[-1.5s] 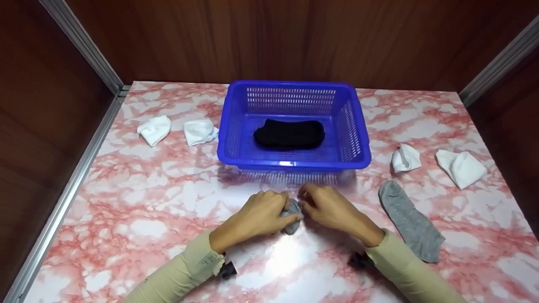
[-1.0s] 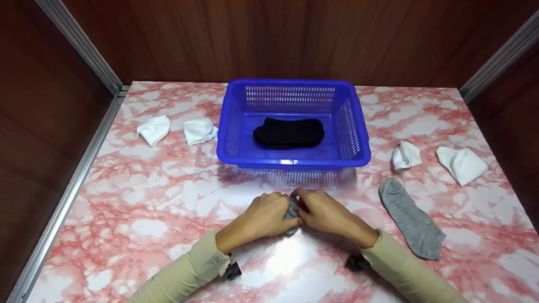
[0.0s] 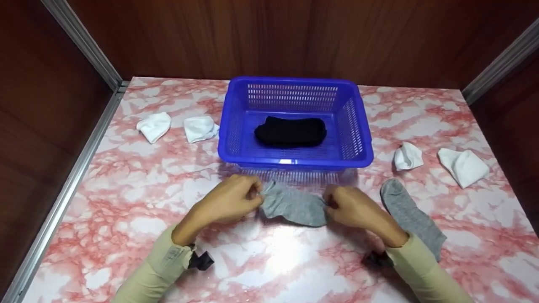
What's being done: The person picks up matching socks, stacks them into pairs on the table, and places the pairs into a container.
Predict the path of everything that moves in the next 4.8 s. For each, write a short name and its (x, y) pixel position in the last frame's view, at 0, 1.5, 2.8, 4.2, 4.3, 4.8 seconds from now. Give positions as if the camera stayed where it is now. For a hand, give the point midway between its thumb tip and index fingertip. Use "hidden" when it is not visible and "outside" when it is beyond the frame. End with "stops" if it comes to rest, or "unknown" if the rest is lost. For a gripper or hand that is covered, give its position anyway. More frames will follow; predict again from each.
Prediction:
gray ankle sock: (414, 219) (414, 219) (414, 219) (414, 219) (414, 219) (399, 203)
left hand: (266, 195) (275, 198) (282, 188) (248, 102) (246, 99) (237, 98)
right hand: (330, 205) (328, 208) (340, 202) (403, 204) stops

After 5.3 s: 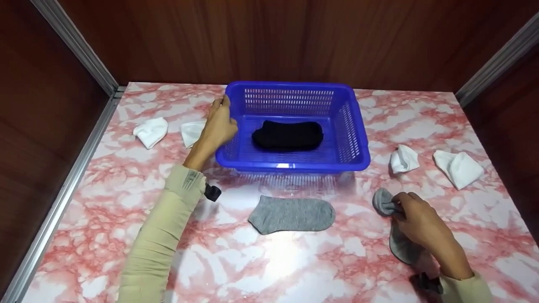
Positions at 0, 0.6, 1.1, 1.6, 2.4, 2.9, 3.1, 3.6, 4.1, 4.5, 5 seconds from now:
gray ankle sock: (398, 221) (372, 230) (349, 233) (313, 222) (308, 208) (299, 209) (296, 210) (295, 205) (291, 215) (290, 216) (292, 208)
left hand: (232, 103) (232, 104) (234, 102) (266, 129) (302, 213) (286, 189) (282, 190) (280, 190) (267, 203) (267, 208) (274, 196)
right hand: (396, 207) (375, 206) (350, 208) (325, 204) (329, 193) (332, 193) (330, 200) (334, 200) (325, 205) (328, 212) (327, 200)

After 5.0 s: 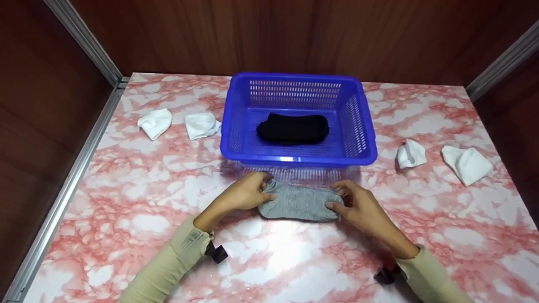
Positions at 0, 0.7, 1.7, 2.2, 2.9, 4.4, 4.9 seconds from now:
gray ankle sock: (299, 203) (301, 200) (301, 197) (305, 186) (303, 157) (295, 107) (295, 96)
left hand: (279, 190) (277, 193) (273, 185) (275, 174) (275, 141) (289, 82) (287, 75)
right hand: (332, 194) (336, 194) (345, 190) (352, 178) (349, 156) (320, 96) (324, 88)

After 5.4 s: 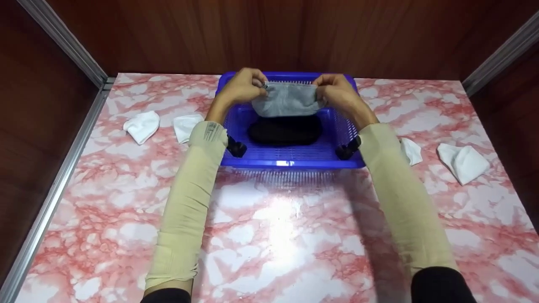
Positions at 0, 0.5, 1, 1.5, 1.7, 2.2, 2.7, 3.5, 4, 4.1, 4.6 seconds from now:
gray ankle sock: (287, 99) (287, 126) stops
left hand: (271, 88) (268, 114) (265, 117) (266, 121) (266, 123) (267, 113) (233, 76) (191, 109) (203, 119) (203, 120) (195, 122)
right hand: (319, 90) (316, 113) (320, 121) (316, 121) (315, 121) (320, 111) (347, 93) (348, 98) (358, 102) stops

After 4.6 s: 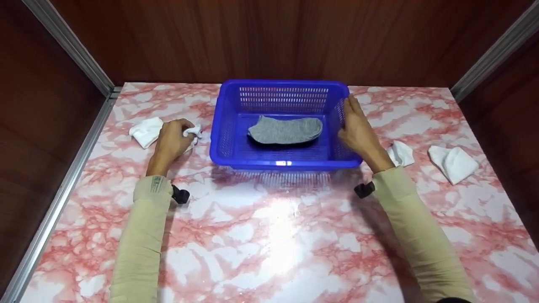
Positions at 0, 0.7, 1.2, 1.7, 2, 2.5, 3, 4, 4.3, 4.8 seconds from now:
white ankle sock: (193, 133) (188, 131) (196, 130) (216, 140) (232, 145) (261, 170) (286, 204) (285, 214) stops
left hand: (197, 128) (193, 124) (202, 123) (224, 132) (239, 139) (270, 167) (289, 196) (282, 187) (267, 195) (264, 202)
right hand: (349, 108) (350, 108) (350, 109) (349, 108) (347, 106) (343, 116) (309, 185) (304, 206) (315, 205) (316, 212)

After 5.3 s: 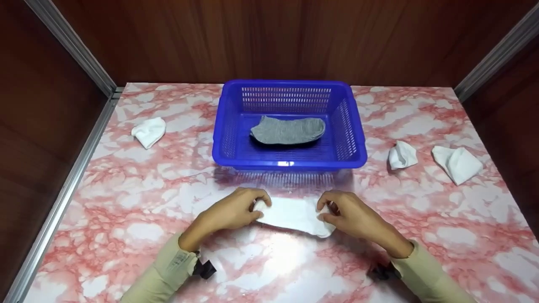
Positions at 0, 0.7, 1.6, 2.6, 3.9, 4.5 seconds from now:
white ankle sock: (293, 215) (290, 204) (293, 210) stops
left hand: (270, 208) (267, 198) (267, 184) (241, 101) (229, 105) (229, 104)
right hand: (323, 212) (322, 202) (338, 190) (397, 136) (400, 148) (398, 141)

